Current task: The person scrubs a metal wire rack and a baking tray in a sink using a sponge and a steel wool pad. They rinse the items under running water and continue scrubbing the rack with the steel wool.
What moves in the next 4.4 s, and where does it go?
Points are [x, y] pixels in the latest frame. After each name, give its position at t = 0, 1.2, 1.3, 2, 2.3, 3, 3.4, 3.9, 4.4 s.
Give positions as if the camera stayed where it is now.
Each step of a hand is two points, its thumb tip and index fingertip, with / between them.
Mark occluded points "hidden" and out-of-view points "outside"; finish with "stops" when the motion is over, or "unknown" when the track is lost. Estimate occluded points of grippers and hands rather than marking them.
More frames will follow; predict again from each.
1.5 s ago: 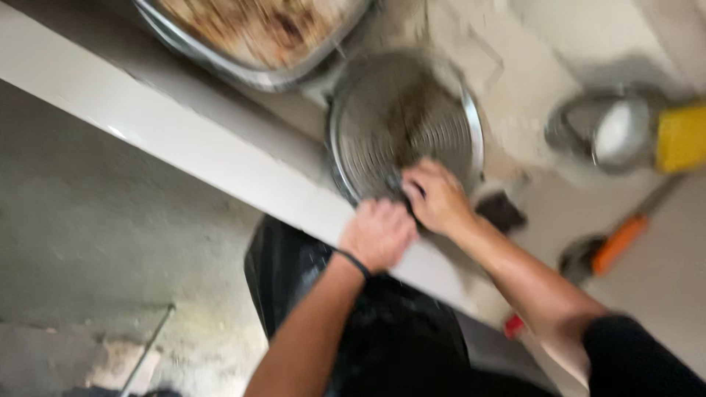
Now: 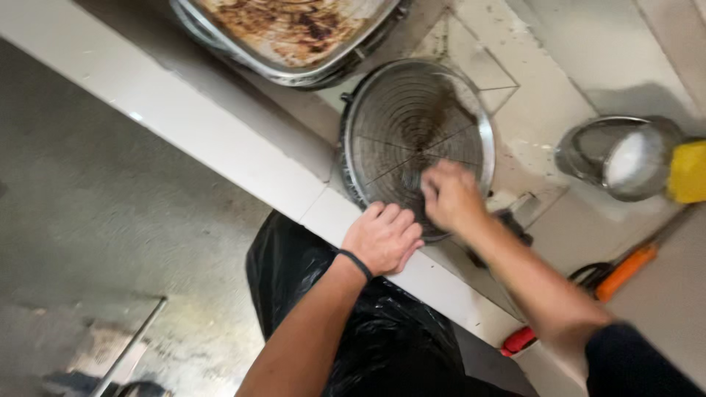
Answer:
round metal grill pan: [417, 148] [421, 142] [419, 133] [421, 138] [421, 150] [427, 142] [420, 129] [426, 132] [430, 138]
steel wool pad: [419, 183] [423, 97] [405, 108] [439, 68] [454, 102] [450, 104] [417, 114] [429, 184] [463, 127]
right hand: [424, 176]/[423, 169] [421, 97]/[424, 97] [412, 118]/[416, 110] [442, 87]/[445, 83] [454, 104]/[458, 99] [447, 110]/[447, 103] [428, 126]/[426, 119] [439, 162]/[441, 154] [470, 138]/[470, 140]

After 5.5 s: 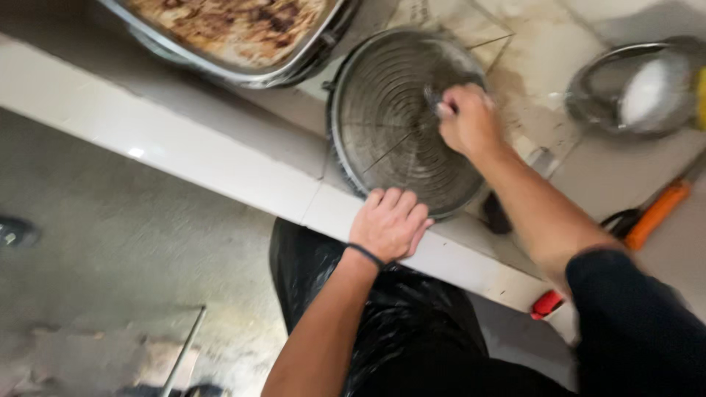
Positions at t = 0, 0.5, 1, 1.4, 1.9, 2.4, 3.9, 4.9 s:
round metal grill pan: [410, 124] [413, 107] [420, 123] [419, 124] [418, 129] [415, 126] [418, 130] [405, 126]
steel wool pad: [437, 104] [429, 150] [430, 148] [399, 106] [434, 60] [397, 146] [464, 176] [459, 192]
left hand: [431, 224]/[417, 219] [429, 215]/[415, 210] [436, 226]/[422, 221] [435, 226]/[421, 222] [432, 232]/[418, 227] [430, 221]/[415, 217] [432, 224]/[417, 217] [418, 225]/[401, 208]
right hand: [441, 118]/[444, 112] [433, 162]/[432, 155] [425, 157]/[424, 147] [400, 111]/[404, 103] [440, 71]/[441, 60] [399, 146]/[399, 140] [476, 174]/[479, 168] [476, 203]/[480, 199]

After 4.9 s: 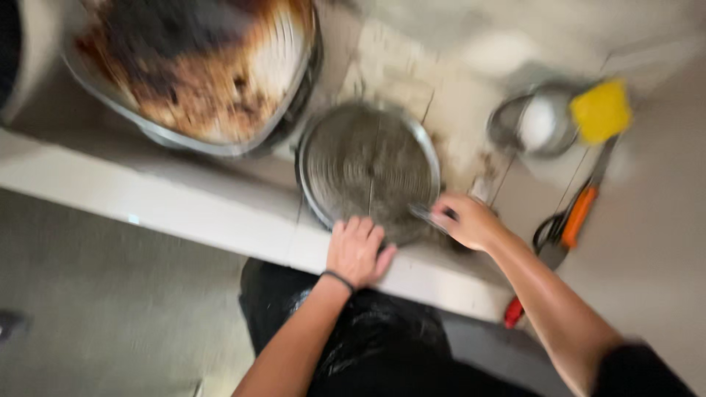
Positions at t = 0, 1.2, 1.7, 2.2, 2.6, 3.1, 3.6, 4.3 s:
round metal grill pan: [368, 172] [351, 81] [347, 28] [402, 18] [400, 37] [460, 116] [338, 182] [342, 172]
steel wool pad: [426, 213] hidden [481, 168] stops
left hand: [394, 242]/[379, 232] [309, 25]/[302, 3] outside outside outside [385, 47]/[378, 37] [281, 157]/[271, 131] [281, 158]/[267, 131]
right hand: [435, 217]/[438, 214] [314, 28]/outside outside outside [438, 143]/[478, 138] [486, 205]/[528, 191] [424, 210]/[423, 211] [435, 230]/[440, 222]

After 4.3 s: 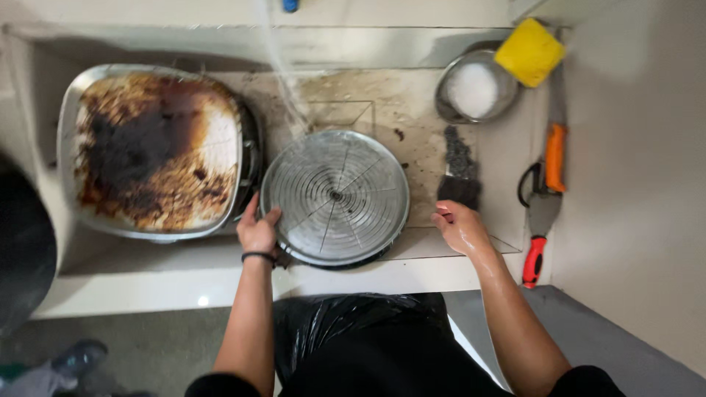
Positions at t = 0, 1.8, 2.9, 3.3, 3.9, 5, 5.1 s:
round metal grill pan: [334, 197] [275, 207] [339, 214] [338, 218] stops
steel wool pad: [458, 154] hidden [345, 198] [334, 184] [339, 202] [333, 174] [345, 196]
left hand: [278, 210]/[259, 193] [275, 155]/[244, 119] [395, 264]/[389, 258] [396, 266]/[390, 262] [387, 260]/[382, 256] [393, 264]/[387, 263] [393, 264]/[386, 263]
right hand: [435, 216]/[439, 206] [345, 150]/[334, 139] [346, 196]/[344, 195] [344, 190]/[343, 187] [339, 200]/[339, 194] [341, 184]/[338, 180] [352, 202]/[349, 198]

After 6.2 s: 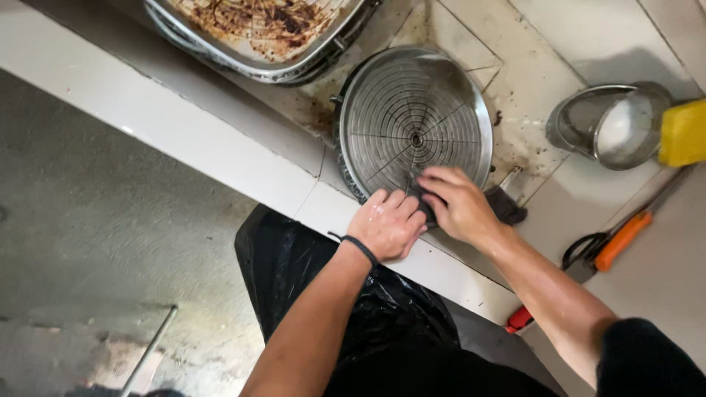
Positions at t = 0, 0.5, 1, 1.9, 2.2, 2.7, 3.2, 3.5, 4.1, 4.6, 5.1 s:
round metal grill pan: [415, 137] [401, 128] [402, 144] [404, 147] [408, 148] [410, 132] [410, 129] [415, 136] [411, 136] [410, 153] [411, 134]
steel wool pad: [421, 187] [408, 139] [409, 189] [406, 175] [413, 172] [411, 173] [425, 139] [419, 168] [415, 166] [450, 127] [435, 167]
left hand: [422, 233]/[413, 227] [408, 227]/[398, 222] [407, 230]/[398, 224] [408, 233]/[400, 225] [412, 234]/[403, 228] [418, 228]/[408, 223] [416, 231]/[408, 224] [423, 229]/[415, 223] [421, 237]/[412, 234] [418, 239]/[408, 237] [420, 233]/[409, 229]
right hand: [426, 198]/[421, 180] [413, 147]/[411, 146] [415, 182]/[411, 180] [416, 173]/[412, 172] [418, 165]/[416, 165] [422, 170]/[418, 165] [431, 160]/[426, 152] [433, 176]/[426, 165] [424, 178]/[421, 174] [448, 132]/[445, 128] [444, 157]/[441, 151]

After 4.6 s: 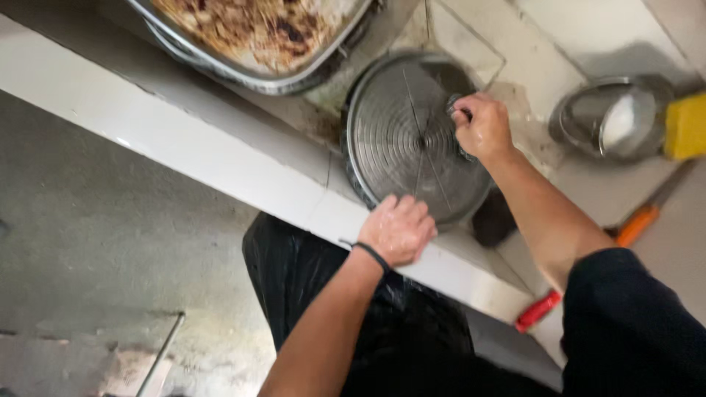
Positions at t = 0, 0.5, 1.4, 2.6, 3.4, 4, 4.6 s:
round metal grill pan: [420, 141] [421, 122] [427, 122] stops
steel wool pad: [459, 112] [445, 154] [431, 157] [416, 131] [424, 60] [396, 110] [471, 147]
left hand: [432, 228]/[422, 225] [433, 221]/[422, 218] [437, 223]/[429, 211] [437, 218]/[428, 210] [438, 220]/[431, 207] [439, 215]/[426, 208] [447, 218]/[440, 201]
right hand: [457, 117]/[454, 114] [454, 143]/[450, 138] [436, 143]/[433, 140] [434, 117]/[429, 115] [431, 72]/[428, 70] [417, 107]/[413, 106] [473, 154]/[472, 147]

